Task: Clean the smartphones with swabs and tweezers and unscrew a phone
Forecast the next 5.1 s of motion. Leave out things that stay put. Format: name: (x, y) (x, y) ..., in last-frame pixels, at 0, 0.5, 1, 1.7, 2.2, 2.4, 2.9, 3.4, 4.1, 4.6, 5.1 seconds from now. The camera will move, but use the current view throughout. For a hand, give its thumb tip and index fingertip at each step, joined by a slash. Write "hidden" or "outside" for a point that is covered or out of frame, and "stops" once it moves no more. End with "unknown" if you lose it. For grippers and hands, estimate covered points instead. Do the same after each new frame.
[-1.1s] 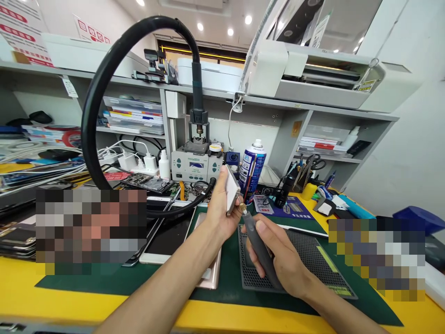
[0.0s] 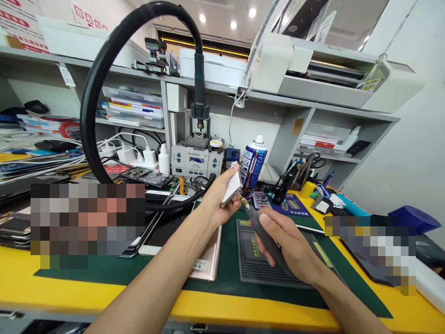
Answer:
white smartphone: (232, 186) (232, 184) (230, 182) (212, 168) (219, 167) (223, 166) (227, 167) (231, 168) stops
dark gray pen-shaped electric tool: (266, 236) (266, 234) (267, 232) (223, 265) (212, 270) (212, 278) (203, 300) (232, 245) (213, 287) (219, 275) (227, 257)
left hand: (240, 165)/(236, 182) (240, 172)/(239, 178) (236, 172)/(234, 176) (224, 169)/(212, 170) (225, 172)/(213, 169) (227, 174)/(217, 170) (229, 177)/(220, 172) (232, 180)/(224, 175) stops
right hand: (261, 215)/(262, 236) (261, 216)/(262, 236) (259, 218)/(263, 235) (216, 257)/(218, 267) (199, 267)/(206, 278) (196, 279)/(204, 293) (191, 299)/(197, 307) (219, 243)/(225, 256) (197, 291)/(202, 300) (204, 281)/(207, 286) (213, 258)/(218, 274)

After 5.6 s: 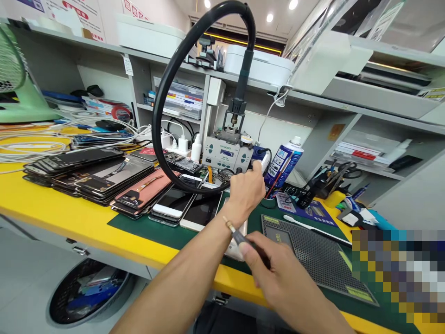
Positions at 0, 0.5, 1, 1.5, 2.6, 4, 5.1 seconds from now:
white smartphone: (265, 164) (266, 167) (265, 169) (263, 171) (269, 180) (274, 186) (273, 185)
dark gray pen-shaped electric tool: (253, 250) (247, 256) (258, 239) (325, 202) (323, 226) (321, 234) (322, 237)
left hand: (261, 177)/(257, 172) (261, 180)/(258, 175) (265, 181)/(258, 175) (271, 161)/(264, 158) (281, 167)/(281, 169) (289, 175)/(286, 178) (287, 174)/(286, 177)
right hand: (242, 247)/(245, 262) (238, 250)/(239, 265) (249, 236)/(257, 255) (327, 181)/(316, 191) (309, 219)/(288, 220) (310, 229)/(285, 224) (309, 233)/(282, 226)

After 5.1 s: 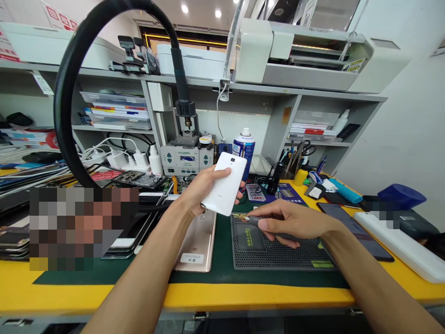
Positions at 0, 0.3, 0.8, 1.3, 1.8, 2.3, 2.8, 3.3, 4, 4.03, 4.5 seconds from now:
dark gray pen-shaped electric tool: (274, 225) (275, 225) (275, 224) (278, 224) (283, 226) (284, 227) (284, 226) (285, 223) (289, 219) (290, 219) (297, 213)
left hand: (234, 170)/(237, 172) (234, 169)/(237, 170) (234, 169)/(238, 171) (235, 170)/(238, 170) (236, 169)/(239, 169) (236, 169)/(240, 170) (237, 171)/(241, 171) (236, 170)/(239, 171) (238, 172)/(241, 171) (238, 172)/(241, 171) (242, 175)/(243, 174)
right hand: (259, 226)/(241, 223) (260, 224)/(244, 226) (261, 222)/(246, 227) (262, 218)/(245, 219) (263, 217)/(244, 217) (264, 218)/(245, 219) (263, 217)/(246, 219) (265, 214)/(248, 216) (269, 206)/(252, 208) (270, 206)/(252, 207) (277, 197)/(259, 200)

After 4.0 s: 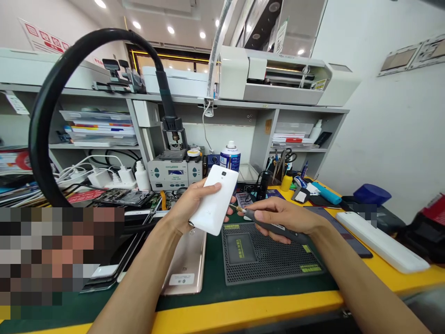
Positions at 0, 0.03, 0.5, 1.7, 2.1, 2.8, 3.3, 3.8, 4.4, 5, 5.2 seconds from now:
white smartphone: (215, 199) (215, 199) (216, 202) (217, 203) (217, 203) (218, 205) (219, 204) (226, 204) (229, 205) (232, 207) (234, 207)
dark gray pen-shaped electric tool: (274, 227) (274, 227) (281, 220) (284, 219) (284, 217) (286, 214) stops
left hand: (224, 185)/(228, 183) (224, 185)/(228, 183) (227, 188)/(230, 186) (228, 190)/(231, 187) (229, 190)/(231, 186) (228, 191)/(231, 187) (230, 191)/(232, 187) (234, 194)/(235, 193) (239, 198)/(240, 196) (244, 202)/(245, 198) (246, 203)/(247, 202)
right hand: (255, 217)/(240, 219) (255, 216)/(240, 218) (261, 207)/(246, 210) (264, 205)/(248, 208) (266, 201)/(251, 205) (268, 199)/(250, 198) (270, 196)/(255, 197) (272, 195)/(254, 192) (270, 196)/(252, 196) (269, 197)/(255, 204) (268, 197)/(255, 204)

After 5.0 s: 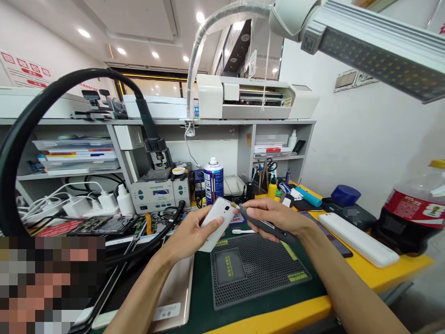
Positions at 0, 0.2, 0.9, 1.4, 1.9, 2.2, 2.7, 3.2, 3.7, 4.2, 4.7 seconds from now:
white smartphone: (216, 225) (217, 225) (218, 223) (204, 213) (214, 217) (219, 219) (217, 216) (208, 210) stops
dark gray pen-shaped electric tool: (265, 225) (265, 225) (267, 221) (269, 211) (256, 213) (253, 215) (253, 215) (257, 217) (261, 219) (257, 215) (266, 217)
left hand: (225, 218)/(229, 213) (227, 219)/(230, 217) (226, 217)/(228, 214) (198, 195)/(213, 195) (211, 200)/(218, 198) (218, 203)/(222, 201) (212, 200)/(217, 199) (202, 194)/(209, 194) (198, 193)/(205, 193) (201, 194)/(206, 194) (203, 195)/(209, 196)
right hand: (247, 211)/(238, 218) (247, 211)/(237, 218) (254, 205)/(239, 208) (255, 210)/(253, 211) (253, 217)/(250, 209) (250, 219)/(250, 212) (251, 228)/(253, 223) (242, 223)/(239, 222) (255, 198)/(261, 210) (258, 217)/(259, 213) (252, 228)/(253, 224)

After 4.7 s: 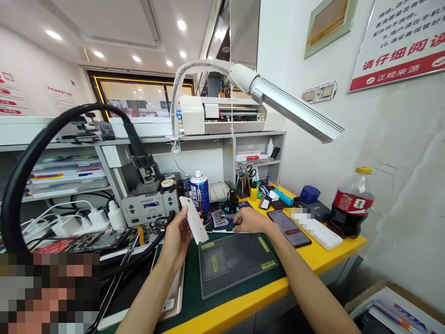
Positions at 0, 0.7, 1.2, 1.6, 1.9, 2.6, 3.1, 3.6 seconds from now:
white smartphone: (194, 220) (200, 223) (199, 220) (196, 213) (201, 217) (171, 218) outside (51, 313)
white toothbrush: (231, 231) (235, 223) (239, 225) (242, 226) stops
left hand: (189, 207)/(195, 207) (197, 209)/(200, 210) (198, 211)/(194, 206) (188, 209)/(185, 206) (184, 206)/(191, 202) (172, 212)/(178, 209) outside (89, 286)/(71, 283)
right hand: (234, 230)/(236, 225) (228, 207)/(241, 223) (222, 212)/(224, 218) (199, 225)/(202, 232) (203, 226)/(204, 239) (207, 223)/(195, 244) (203, 244)/(194, 259) (201, 258)/(195, 270)

